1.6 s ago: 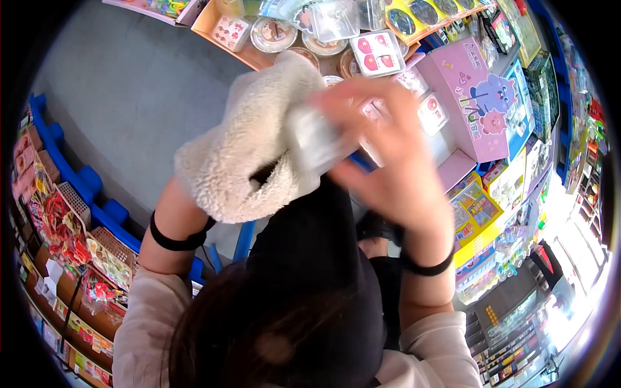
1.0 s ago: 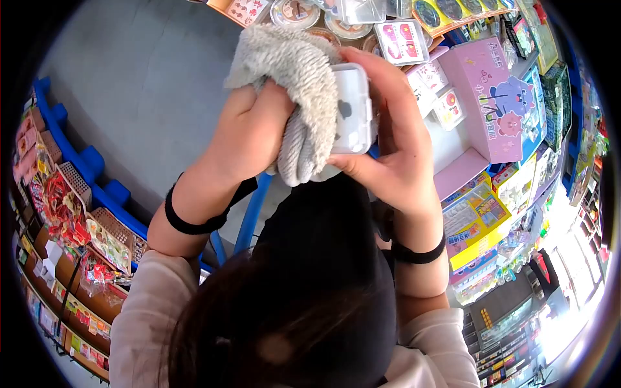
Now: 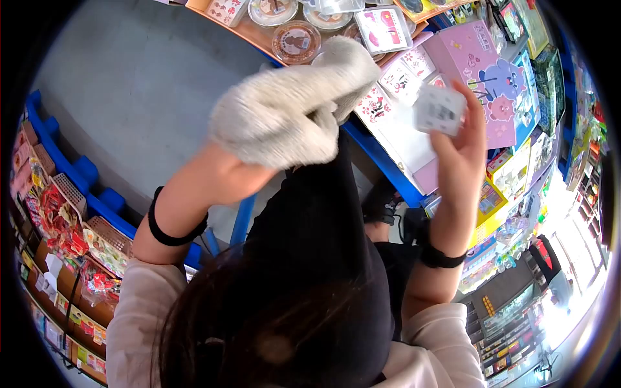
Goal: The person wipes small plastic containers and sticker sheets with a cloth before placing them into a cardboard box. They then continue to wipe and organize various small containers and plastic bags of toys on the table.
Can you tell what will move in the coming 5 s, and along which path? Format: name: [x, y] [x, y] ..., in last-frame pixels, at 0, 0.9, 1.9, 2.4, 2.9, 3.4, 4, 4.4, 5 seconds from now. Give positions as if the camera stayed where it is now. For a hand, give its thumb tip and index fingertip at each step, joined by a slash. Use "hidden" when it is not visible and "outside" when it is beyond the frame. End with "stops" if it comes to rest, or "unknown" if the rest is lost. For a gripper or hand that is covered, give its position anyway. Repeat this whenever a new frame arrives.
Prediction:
fluffy beige cloth: [286, 109] [243, 82] [279, 90] [302, 91] [331, 120] [260, 78] [259, 78] [240, 88] [237, 77]
small translucent case with dark print: [440, 109] [452, 125] stops
square case with red-patterned label: [383, 30] [383, 30] [339, 98] [364, 79] [401, 106] [444, 100] [449, 97] stops
clear square plastic case: [342, 4] [342, 4] [342, 4] [342, 4] [342, 4] [342, 4] [342, 4] [335, 15] [324, 36]
left hand: [301, 144]/[327, 102] [219, 96]/[233, 69] [313, 120]/[318, 65] [332, 143]/[340, 81] [359, 159]/[374, 79] [271, 86]/[257, 53] [268, 86]/[255, 55] [305, 61]/[331, 40] [323, 64]/[360, 51]
right hand: [436, 130]/[455, 82] [463, 133]/[471, 128] [332, 137]/[301, 79] [368, 115]/[361, 14] [412, 101]/[393, 67] [453, 104]/[447, 106] [413, 101]/[404, 97] [407, 88]/[412, 82] [353, 21]/outside

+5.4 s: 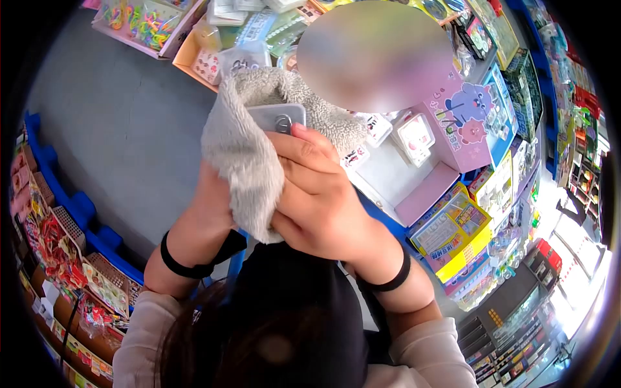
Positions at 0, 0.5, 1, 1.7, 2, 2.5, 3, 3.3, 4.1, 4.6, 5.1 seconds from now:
fluffy beige cloth: [250, 150] [271, 139] [282, 157] [264, 170] [254, 170] [241, 149] [282, 176] [254, 161] [165, 180] [182, 152] [207, 173]
clear square plastic case: [278, 123] [303, 149] [315, 152] [307, 183] [290, 169] [290, 167] [323, 190] [387, 171] [377, 174] [370, 177] [370, 177]
clear case with purple cartoon sticker: [244, 64] [244, 64] [244, 64] [244, 64] [244, 64] [244, 64] [244, 64] [244, 64] [244, 64] [243, 116] [245, 177]
left hand: [267, 140]/[276, 104] [255, 129]/[274, 97] [302, 201]/[324, 164] [286, 227]/[310, 152] [292, 202]/[298, 142] [307, 186]/[296, 132] [300, 209]/[307, 169] [282, 184]/[285, 132] [215, 189]/[201, 137] [212, 177]/[210, 136] [219, 191]/[227, 165]
right hand: [273, 197]/[259, 174] [345, 155]/[330, 131] [318, 172]/[324, 140] [301, 196]/[268, 183] [308, 182]/[306, 151] [290, 186]/[301, 150] [324, 198]/[323, 173] [408, 173]/[407, 162] [247, 98]/[245, 53] [223, 190]/[182, 162] [285, 191]/[281, 144]

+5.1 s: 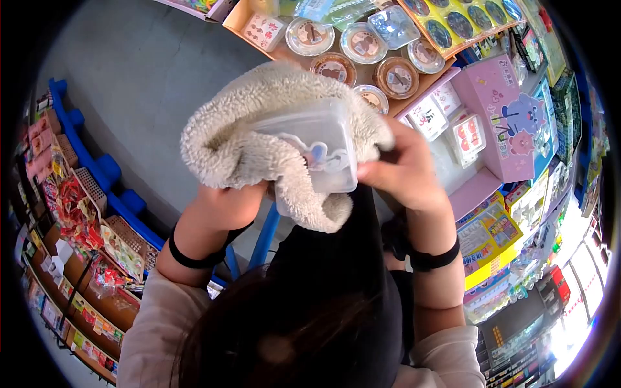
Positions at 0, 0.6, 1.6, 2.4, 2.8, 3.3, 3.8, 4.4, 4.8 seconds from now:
fluffy beige cloth: [262, 141] [290, 105] [341, 126] [315, 120] [330, 122] [326, 119] [311, 108] [303, 105] [297, 103]
clear square plastic case: [433, 172] [433, 172] hidden hidden hidden hidden hidden [441, 188] hidden
clear case with purple cartoon sticker: [312, 150] [340, 148] [416, 124] [377, 113] [402, 120] [453, 159] [440, 168] [429, 155] [429, 155]
left hand: [274, 162]/[289, 134] [277, 109]/[278, 79] [337, 164]/[344, 138] [343, 172]/[354, 147] [293, 117]/[305, 90] [278, 76]/[274, 21] [244, 44]/[247, 21] [225, 58]/[221, 35] [209, 41]/[221, 20]
right hand: [350, 173]/[346, 121] [334, 170]/[352, 97] [461, 101]/[435, 80] [425, 88]/[411, 103] [447, 128]/[456, 104] [456, 166]/[462, 147] [450, 171]/[450, 154] [435, 196]/[455, 181] [445, 180]/[464, 153]

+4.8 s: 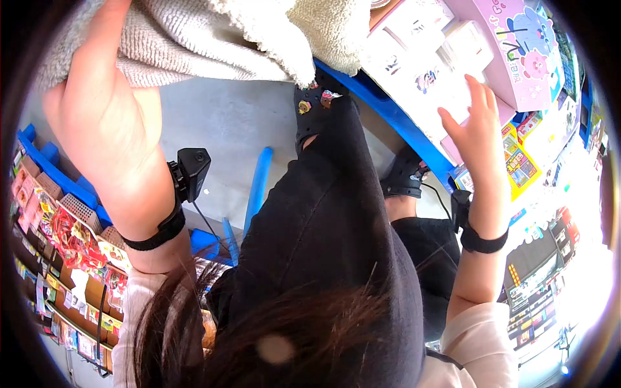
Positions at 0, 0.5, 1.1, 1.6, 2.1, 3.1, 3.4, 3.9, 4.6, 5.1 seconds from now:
fluffy beige cloth: [223, 39] [216, 43] [215, 42] [213, 41] [207, 39] [87, 146] [77, 122] [121, 142] [164, 83] [184, 59]
square case with red-patterned label: [468, 45] [468, 45] [477, 58] [466, 44] [438, 8] stops
clear case with colorful stickers and barcode: hidden hidden hidden hidden hidden hidden outside outside [273, 50] outside
right hand: [451, 109]/[469, 74] [430, 99]/[432, 94] [471, 69]/[487, 44] [471, 63]/[483, 50] [436, 25]/[446, 10] outside unknown

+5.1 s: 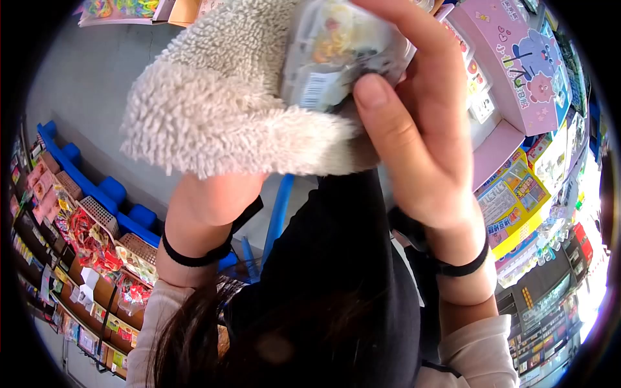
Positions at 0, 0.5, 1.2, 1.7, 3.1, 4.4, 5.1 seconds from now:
fluffy beige cloth: [228, 107] [283, 88] [294, 59] [296, 60] [191, 81] [370, 89] [329, 5]
clear case with colorful stickers and barcode: [340, 56] [351, 95] [456, 111] [448, 116] [494, 104] stops
left hand: [206, 48]/[276, 11] [273, 83]/[303, 42] [216, 45]/[229, 13] [229, 48]/[235, 13] [82, 121]/[112, 51] unknown
right hand: [352, 115]/[380, 0] [297, 116]/outside [468, 137]/[464, 93] [445, 129]/[451, 83] [444, 142]/[439, 124] [413, 184]/[389, 77] [340, 143]/[337, 81]

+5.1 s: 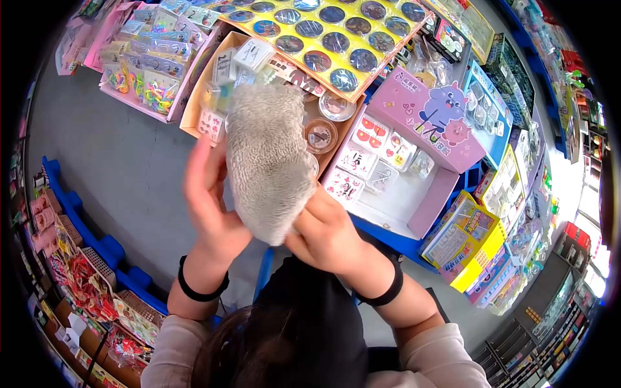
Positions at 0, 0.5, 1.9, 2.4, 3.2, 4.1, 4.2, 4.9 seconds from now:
fluffy beige cloth: [270, 155] [336, 144] [321, 207] [372, 178] [300, 206] [243, 204] [251, 195] [225, 215]
white square case with lettered label: [245, 121] [306, 165] [301, 181] [306, 178] [319, 162] [255, 191] [247, 181] [397, 195]
left hand: [286, 198]/[213, 141] [308, 182]/[296, 143] [315, 207]/[309, 150] [291, 193]/[290, 138] [274, 204]/[290, 196] [240, 177]/[249, 164] [226, 173]/[235, 159] [200, 188]/[216, 176]
right hand: [280, 223]/[274, 196] [368, 146]/[314, 131] [337, 170]/[303, 178] [420, 144]/[382, 132] [334, 153]/[326, 143] [262, 237]/[260, 193] [284, 221]/[307, 182] [396, 213]/[401, 171]

